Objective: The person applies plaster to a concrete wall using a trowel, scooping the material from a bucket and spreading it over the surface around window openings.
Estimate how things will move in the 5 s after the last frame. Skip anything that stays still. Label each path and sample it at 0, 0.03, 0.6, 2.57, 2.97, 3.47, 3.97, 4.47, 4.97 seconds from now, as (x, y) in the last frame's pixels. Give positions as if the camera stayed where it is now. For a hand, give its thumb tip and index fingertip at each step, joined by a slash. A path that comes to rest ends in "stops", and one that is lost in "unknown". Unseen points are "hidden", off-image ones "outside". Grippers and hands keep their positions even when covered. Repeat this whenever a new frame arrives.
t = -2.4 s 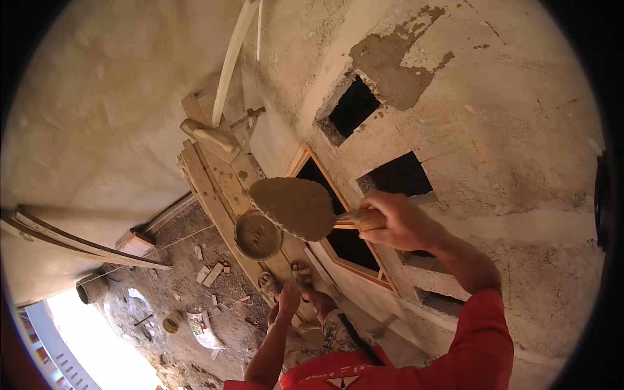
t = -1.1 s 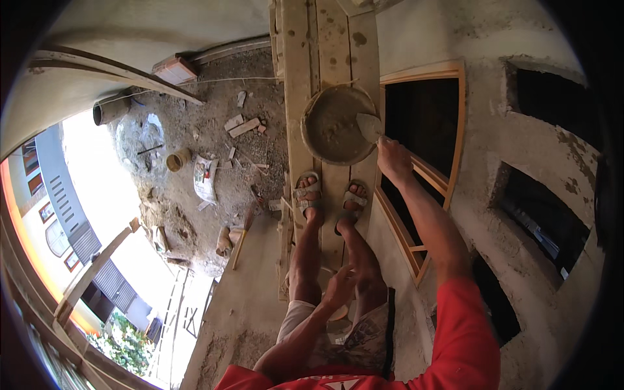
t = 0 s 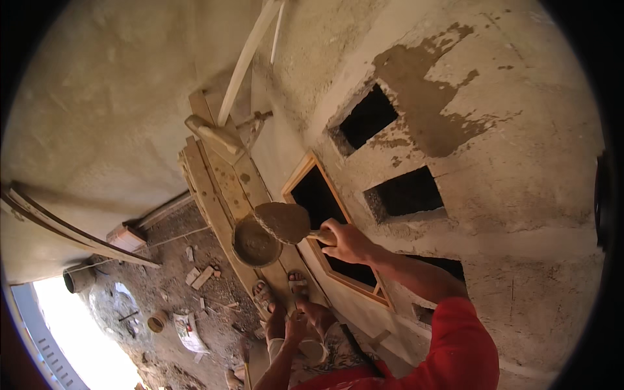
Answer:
metal trowel with wooden handle: (293, 226) (301, 223) (478, 84) (282, 243) (407, 190) (506, 129) (279, 239) (267, 245) (264, 244)
left hand: (307, 317)/(301, 309) (306, 317)/(300, 309) (295, 301)/(288, 294) (263, 314)/(258, 307) (270, 287)/(263, 277) (289, 302)/(283, 294) (324, 316)/(322, 308) (319, 314)/(313, 307) (313, 314)/(309, 308)
right hand: (322, 248)/(323, 228) (332, 247)/(333, 224) (496, 95)/(493, 88) (309, 260)/(309, 243) (459, 224)/(450, 194) (521, 162)/(517, 151) (299, 245)/(298, 238) (274, 254)/(275, 250) (282, 256)/(281, 249)

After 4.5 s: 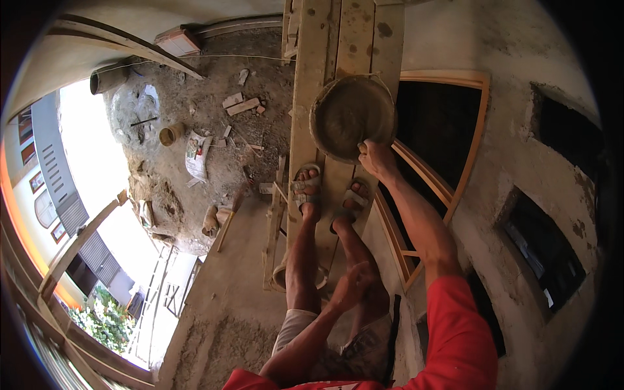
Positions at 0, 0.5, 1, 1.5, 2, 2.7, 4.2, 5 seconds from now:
metal trowel with wooden handle: (362, 135) (368, 137) hidden hidden (571, 284) (396, 128) (443, 202) hidden
round plaster bucket: (353, 119) (353, 119) (353, 119) (353, 119) (353, 119) (359, 122) (359, 141) (402, 232)
left hand: (367, 279)/(365, 262) (361, 273)/(359, 259) (379, 280)/(382, 259) (369, 270)/(367, 258) (361, 274)/(357, 258) (323, 126)/(310, 105) (313, 146)/(310, 142) (321, 222)/(317, 197)
right hand: (364, 152)/(367, 147) (382, 172)/(385, 160) unknown

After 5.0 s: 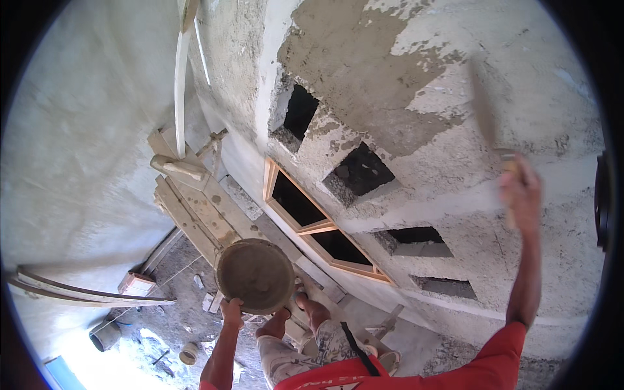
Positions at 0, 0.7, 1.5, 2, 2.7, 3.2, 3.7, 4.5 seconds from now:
metal trowel with wooden handle: (487, 125) (343, 253) (359, 286) (508, 173) (362, 296) (369, 294) (510, 162) (360, 291)
round plaster bucket: (254, 276) (317, 269) (320, 281) (308, 289) (360, 289) (336, 285) (328, 292) (352, 291)
left hand: (240, 300)/(236, 295) (285, 291)/(283, 283) (287, 303)/(284, 291) (280, 309)/(275, 297) (322, 304)/(319, 289) (298, 303)/(294, 291) (293, 311)/(288, 298) (316, 307)/(312, 289)
right hand: (500, 176)/(499, 161) (374, 275)/(369, 263) (405, 308)/(404, 282) (510, 220)/(510, 202) (383, 305)/(377, 292) (412, 310)/(411, 288) (525, 210)/(522, 190) (382, 301)/(375, 286)

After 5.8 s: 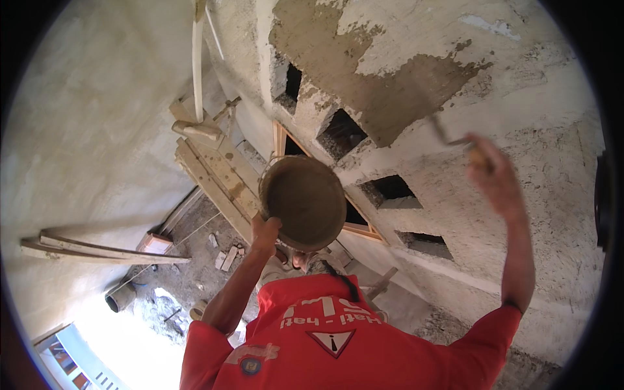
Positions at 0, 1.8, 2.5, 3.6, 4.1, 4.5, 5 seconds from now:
metal trowel with wooden handle: (436, 122) (447, 60) (324, 199) (437, 133) (386, 165) (347, 191) (330, 204)
round plaster bucket: (302, 203) (282, 184) (307, 177) (298, 184) (316, 191) (328, 185) (317, 191)
left hand: (278, 220)/(275, 210) (258, 202)/(258, 191) (279, 191)/(282, 176) (268, 200)/(268, 185) (287, 201)/(289, 189) (297, 195)/(299, 178) (285, 200)/(286, 185)
right hand: (467, 165)/(464, 139) (463, 103)/(468, 88) (336, 214)/(335, 201) (486, 158)/(478, 135) (431, 196)/(426, 170) (367, 214)/(364, 204) (357, 224)/(354, 205)

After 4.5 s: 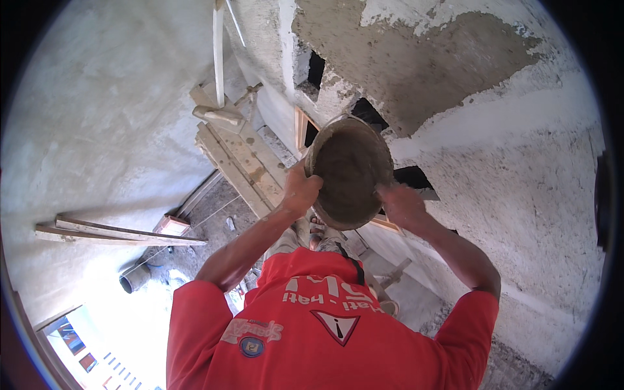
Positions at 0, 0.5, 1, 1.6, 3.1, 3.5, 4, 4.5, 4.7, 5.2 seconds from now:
metal trowel with wooden handle: (367, 179) (349, 191) (348, 128) (429, 90) (293, 124) outside (329, 138) (296, 163) (311, 162) (303, 155)
round plaster bucket: (348, 173) (338, 178) (305, 176) (308, 170) (281, 171) (280, 163) (291, 152) (290, 157) stops
left hand: (318, 181)/(320, 164) (307, 186)/(308, 171) (275, 181)/(278, 166) (279, 183)/(282, 167) (255, 171)/(255, 153) (254, 181)/(253, 162) (263, 172)/(262, 152) (263, 174)/(262, 155) (263, 178)/(262, 160) (264, 176)/(264, 152)
right hand: (385, 202)/(382, 192) (375, 212)/(373, 193) (434, 164)/(429, 121) (454, 125)/(455, 103) (375, 146)/(362, 102) (454, 12)/(462, 2) (354, 161)/(358, 154) (325, 176)/(314, 164) (340, 172)/(330, 160) (321, 163)/(316, 153)

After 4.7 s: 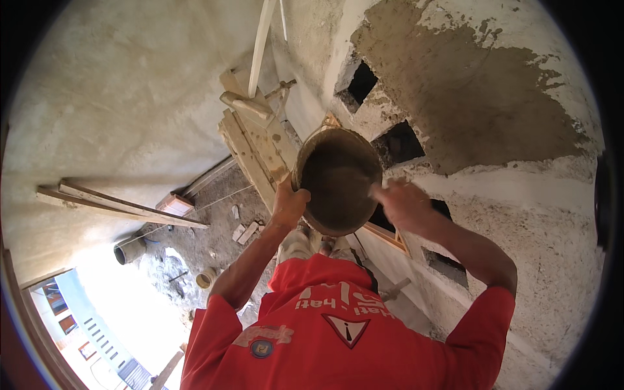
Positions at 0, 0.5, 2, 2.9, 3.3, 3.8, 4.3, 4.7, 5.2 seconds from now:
metal trowel with wooden handle: (359, 187) (349, 176) (337, 195) (355, 197) (351, 175) (342, 123) (478, 30) (367, 144) (341, 186)
round plaster bucket: (337, 180) (341, 181) (327, 178) (338, 172) (337, 162) (307, 172) (307, 175) (329, 163) (333, 163)
left hand: (307, 193)/(307, 173) (312, 193)/(313, 167) (299, 196)/(297, 179) (306, 189)/(304, 167) (303, 181)/(301, 161) (279, 180)/(276, 160) (280, 191)/(278, 172) (298, 178)/(298, 151) (300, 176)/(298, 150)
right hand: (385, 202)/(378, 189) (367, 188)/(361, 176) (365, 207)/(361, 198) (369, 209)/(368, 195) (378, 197)/(380, 182) (421, 162)/(415, 121) (504, 70)/(506, 53) (401, 169)/(395, 153) (367, 207)/(364, 190)

